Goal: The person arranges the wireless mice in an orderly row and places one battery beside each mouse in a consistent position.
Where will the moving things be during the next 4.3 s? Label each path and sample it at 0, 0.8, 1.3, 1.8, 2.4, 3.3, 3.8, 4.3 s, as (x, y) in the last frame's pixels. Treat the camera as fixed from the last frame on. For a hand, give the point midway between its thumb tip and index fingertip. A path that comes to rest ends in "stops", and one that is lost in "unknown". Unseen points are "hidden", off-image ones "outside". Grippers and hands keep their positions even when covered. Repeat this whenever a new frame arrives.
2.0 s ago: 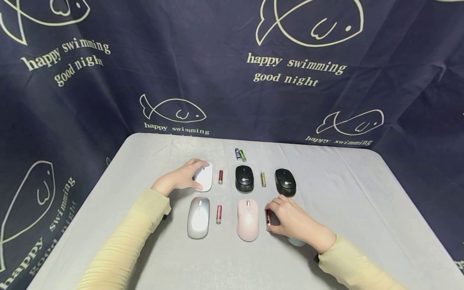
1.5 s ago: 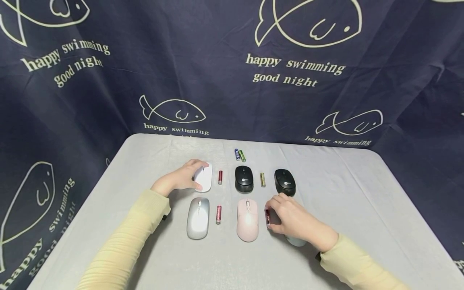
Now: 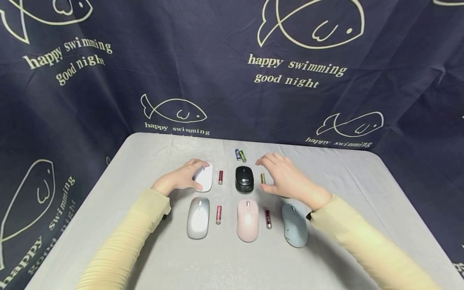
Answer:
right hand: (264, 175) (260, 158) (256, 151) (253, 148) (255, 147) (253, 151) (248, 155) (246, 156)

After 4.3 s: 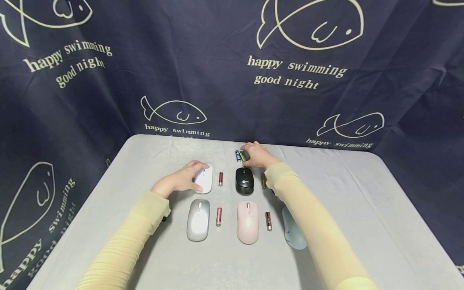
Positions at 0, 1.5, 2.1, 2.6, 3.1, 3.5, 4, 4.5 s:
green battery: (243, 156) (246, 156) (253, 152) (257, 151) (262, 152) (267, 153) (275, 155) (286, 159)
right hand: (246, 157) (249, 158) (256, 154) (260, 155) (265, 156) (271, 157) (279, 158) (290, 162)

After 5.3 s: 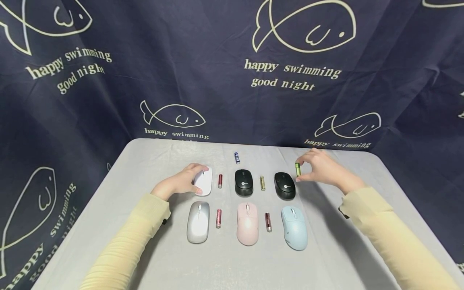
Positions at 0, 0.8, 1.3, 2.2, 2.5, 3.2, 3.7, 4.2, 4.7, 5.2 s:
green battery: (298, 169) (304, 178) (305, 182) (301, 184) stops
right hand: (302, 173) (308, 182) (309, 186) (306, 187) (305, 187) (306, 187) (305, 181) (300, 174) (289, 166) (280, 162)

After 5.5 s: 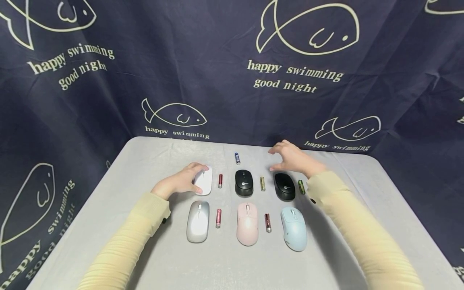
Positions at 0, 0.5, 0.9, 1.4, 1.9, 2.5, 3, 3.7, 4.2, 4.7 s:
right hand: (275, 161) (264, 160) (258, 158) (250, 155) (244, 153) (240, 154) (239, 157) (240, 159) (240, 159) (244, 155)

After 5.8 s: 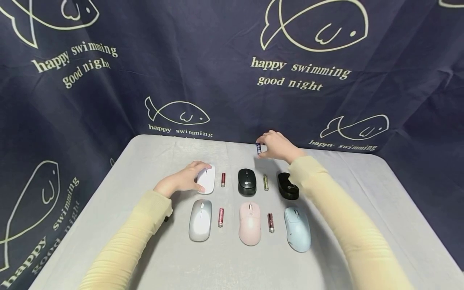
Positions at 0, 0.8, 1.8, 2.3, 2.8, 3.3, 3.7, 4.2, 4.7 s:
blue battery: (259, 149) (275, 154) (302, 178) (313, 194) (317, 204) (316, 219) (317, 226) (317, 226) hidden
right hand: (262, 150) (279, 156) (306, 179) (317, 195) (321, 206) (320, 221) (321, 228) (321, 228) unknown

